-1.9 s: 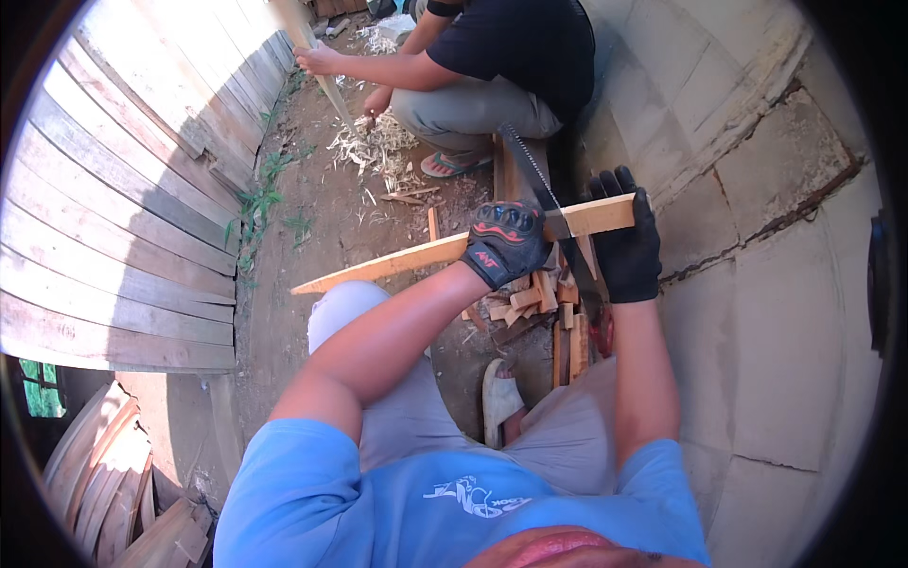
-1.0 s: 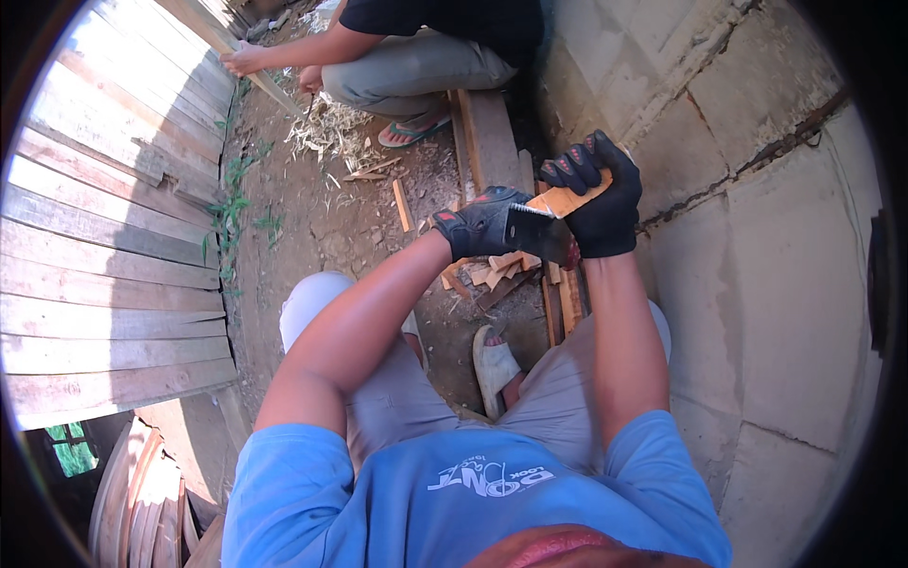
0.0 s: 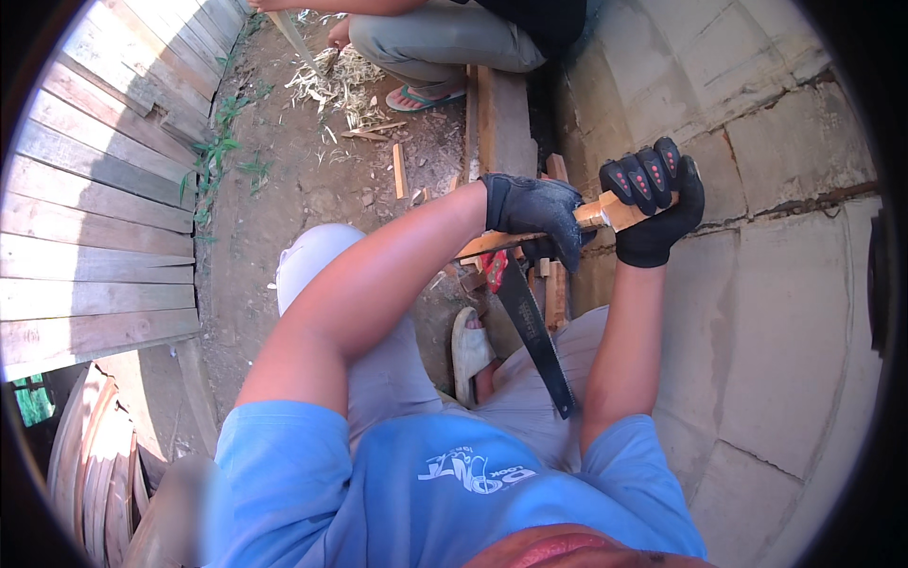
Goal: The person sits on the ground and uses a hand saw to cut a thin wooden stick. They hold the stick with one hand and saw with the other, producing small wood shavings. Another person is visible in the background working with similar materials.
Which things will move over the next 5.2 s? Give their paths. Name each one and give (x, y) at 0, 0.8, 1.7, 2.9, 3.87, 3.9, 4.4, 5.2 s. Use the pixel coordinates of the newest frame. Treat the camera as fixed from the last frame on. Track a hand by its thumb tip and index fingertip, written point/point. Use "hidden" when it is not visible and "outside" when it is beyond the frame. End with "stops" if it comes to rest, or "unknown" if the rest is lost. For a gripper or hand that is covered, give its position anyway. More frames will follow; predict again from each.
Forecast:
hand saw with red handle: (525, 319) (525, 319) (525, 319) (480, 329) (486, 329) (488, 330) (482, 183) (496, 189)
long tapered wooden stick: (497, 240) (451, 206) (455, 214) (368, 143) (371, 136) (375, 134) (356, 164) (382, 159)
short wooden offcut: (636, 204) (618, 193) hidden (550, 185) stops
left hand: (571, 269)/(571, 257) (536, 206)/(521, 187) (486, 198)/(482, 173) (419, 134)/(409, 125) (410, 134)/(397, 121) (410, 135)/(396, 123) (402, 137)/(383, 133) (419, 157)/(402, 149)
right hand: (690, 162)/(680, 184) (604, 154)/(624, 155) (549, 176)/(547, 180) (498, 261)/(501, 247) (476, 250)/(482, 253) (477, 248)/(479, 252) (557, 86)/(550, 87) (512, 251)/(498, 237)

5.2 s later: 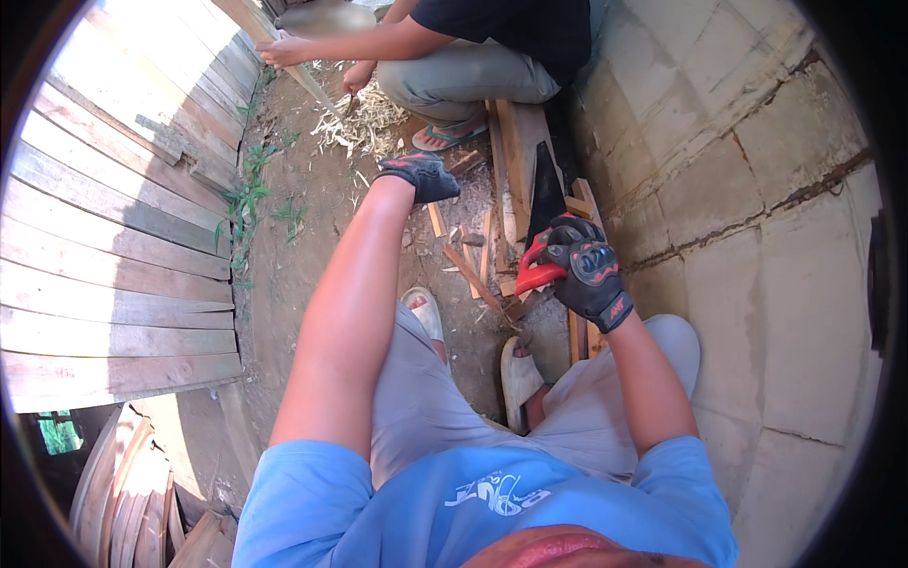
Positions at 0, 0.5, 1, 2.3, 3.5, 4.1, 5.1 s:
hand saw with red handle: (543, 216) (562, 194) (585, 181) (613, 183) (611, 172) (624, 171) (636, 167)
long tapered wooden stick: (423, 196) (443, 201) (443, 201) (399, 209) (397, 205) (420, 241) (475, 241)
left hand: (456, 192)/(438, 185) (530, 267)/(511, 227) (554, 221)/(543, 205) (372, 249)/(360, 246) (415, 209)/(402, 204) (437, 241)/(422, 236) (509, 249)/(487, 229)
right hand: (554, 273)/(540, 260) (546, 224)/(545, 209) (565, 195)/(584, 165) (621, 171)/(613, 165) (633, 186)/(635, 173) (614, 173)/(612, 165) (607, 169)/(608, 167)

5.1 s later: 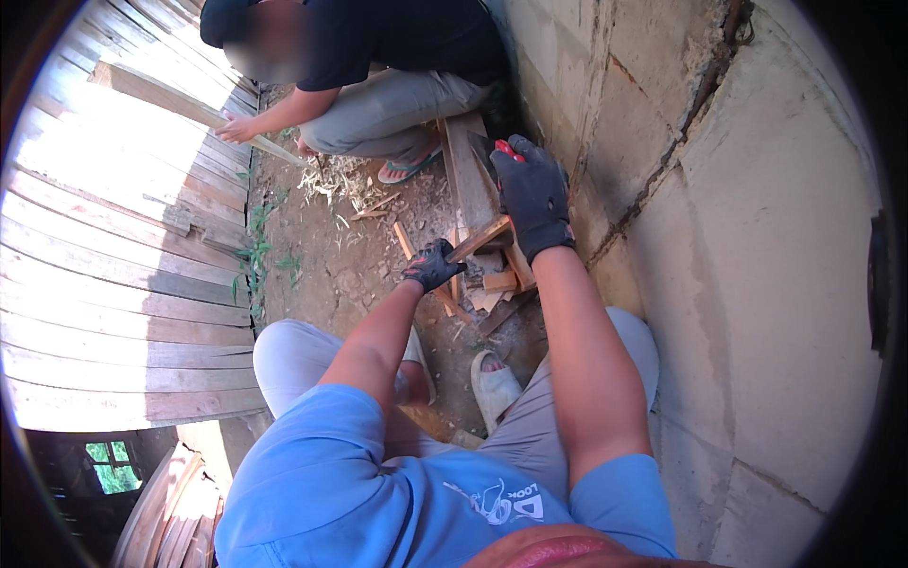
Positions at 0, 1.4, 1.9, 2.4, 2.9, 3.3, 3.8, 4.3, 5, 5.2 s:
hand saw with red handle: (491, 156) (458, 176) (433, 282) (436, 319) (460, 314) (456, 301) (470, 313) (436, 237) (451, 259) (443, 243)
long tapered wooden stick: (440, 263) (432, 292) (433, 296) (451, 285) (453, 285) (450, 287) stops
left hand: (466, 265)/(447, 250) (445, 286)/(440, 282) (445, 283)/(442, 280) (463, 273)/(463, 275) (474, 280)/(468, 269) (480, 270)/(474, 264) stops
right hand: (504, 164)/(504, 162) (479, 200)/(488, 165) (454, 335)/(459, 305) (452, 388)/(453, 353) (482, 381)/(481, 352) (473, 366)/(476, 336) (489, 383)/(492, 354) (456, 271)/(458, 249) (470, 306)/(474, 283) (468, 281)/(469, 259)

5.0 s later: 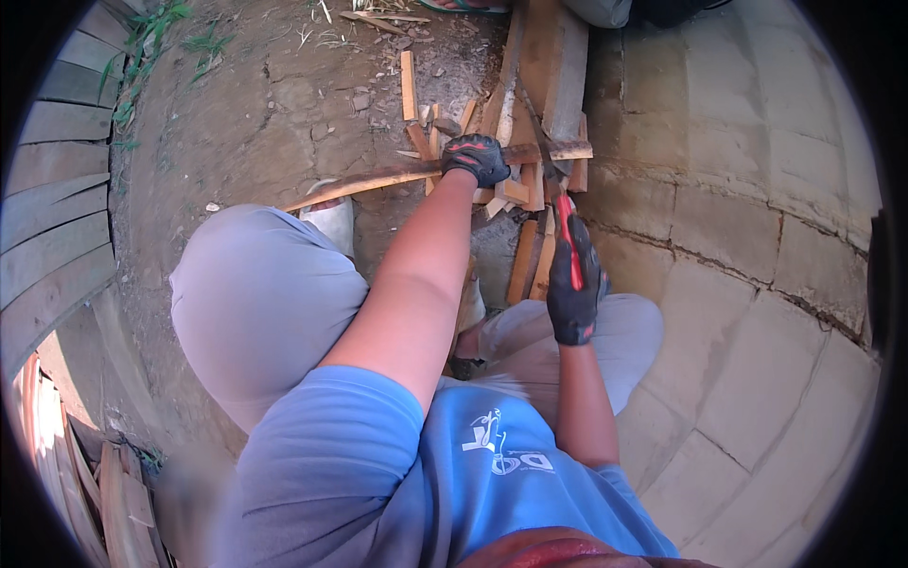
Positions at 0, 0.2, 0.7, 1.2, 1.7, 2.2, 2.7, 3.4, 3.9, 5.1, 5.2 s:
hand saw with red handle: (555, 177) (547, 150) (570, 261) (544, 135) (572, 260) (553, 182) (560, 163) (557, 160) (577, 171) stops
long tapered wooden stick: (443, 166) (441, 164) (440, 166) (439, 167) (441, 165) (446, 167) (487, 171) stops
left hand: (499, 168)/(489, 154) (498, 168)/(489, 153) (500, 171)/(490, 157) (499, 170)/(488, 159) (497, 169)/(483, 156) (493, 170)/(479, 149) (561, 218)/(532, 165) (590, 238)/(581, 201) (599, 260)/(588, 199) (588, 238)/(585, 184) (581, 237)/(580, 184)
right hand: (563, 245)/(570, 220) (564, 214)/(571, 190) (586, 349)/(594, 324) (554, 183)/(560, 165) (581, 346)/(588, 320) (549, 226)/(558, 201) (547, 204)/(563, 173) (565, 228)/(588, 186) (612, 252)/(618, 216) (706, 330)/(690, 332) (720, 350)/(708, 292)

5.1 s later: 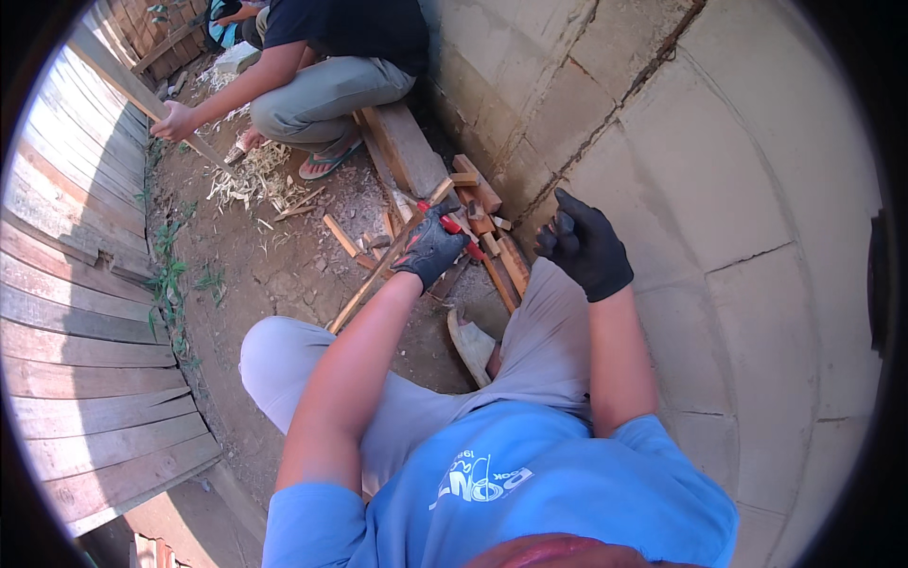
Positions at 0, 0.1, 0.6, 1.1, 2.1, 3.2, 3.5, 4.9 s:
hand saw with red handle: (428, 210) (430, 212) (407, 214) (426, 213) (444, 214) (440, 217) (431, 213) (423, 218)
long tapered wooden stick: (393, 253) (393, 253) (393, 253) (393, 253) (393, 253) (393, 253) (393, 253) (379, 269)
left hand: (469, 238)/(447, 209) (467, 242)/(446, 212) (460, 245)/(441, 215) (459, 239)/(436, 209) (466, 240)/(445, 211) (461, 235)/(440, 209) (457, 236)/(435, 209) (393, 275)/(377, 255)
right hand: (580, 202)/(563, 218) (592, 201)/(545, 181) (592, 325)/(416, 251) (528, 428)/(359, 319) (512, 235)/(339, 314) (407, 392)/(347, 335) (488, 298)/(493, 254) (431, 241)/(429, 216)

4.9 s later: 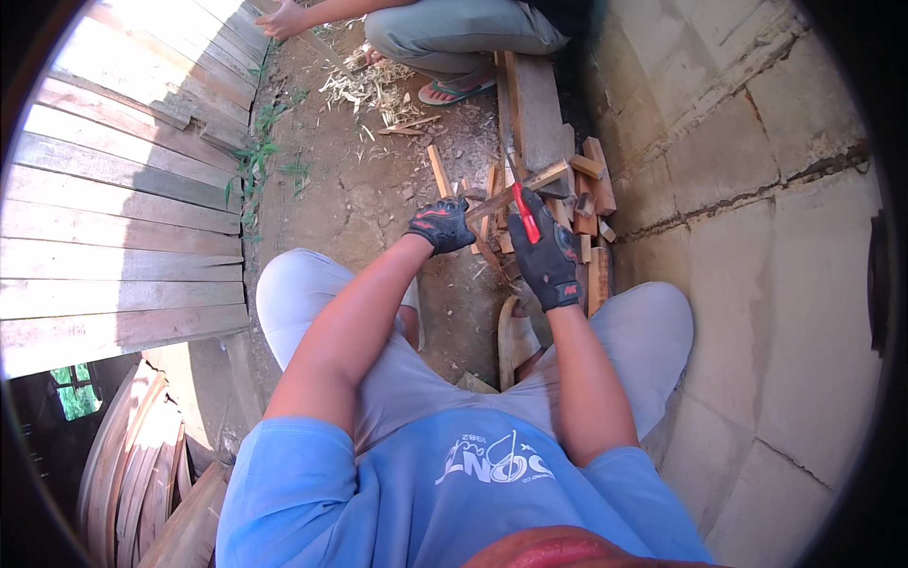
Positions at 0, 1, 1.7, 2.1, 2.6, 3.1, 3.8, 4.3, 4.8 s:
hand saw with red handle: (518, 192) (500, 201) (497, 188) (498, 198) (498, 212) (501, 205) (491, 169) (522, 237) (539, 258)
left hand: (469, 234)/(463, 206) (499, 214)/(488, 204) (505, 214)/(500, 206) stops
right hand: (515, 222)/(527, 191) (510, 244)/(513, 210) (511, 213)/(521, 193) (514, 240)/(517, 214) (518, 263)/(523, 237) (514, 248)/(518, 222) (506, 203)/(512, 184) (545, 300)/(552, 272) (564, 337)/(570, 309)

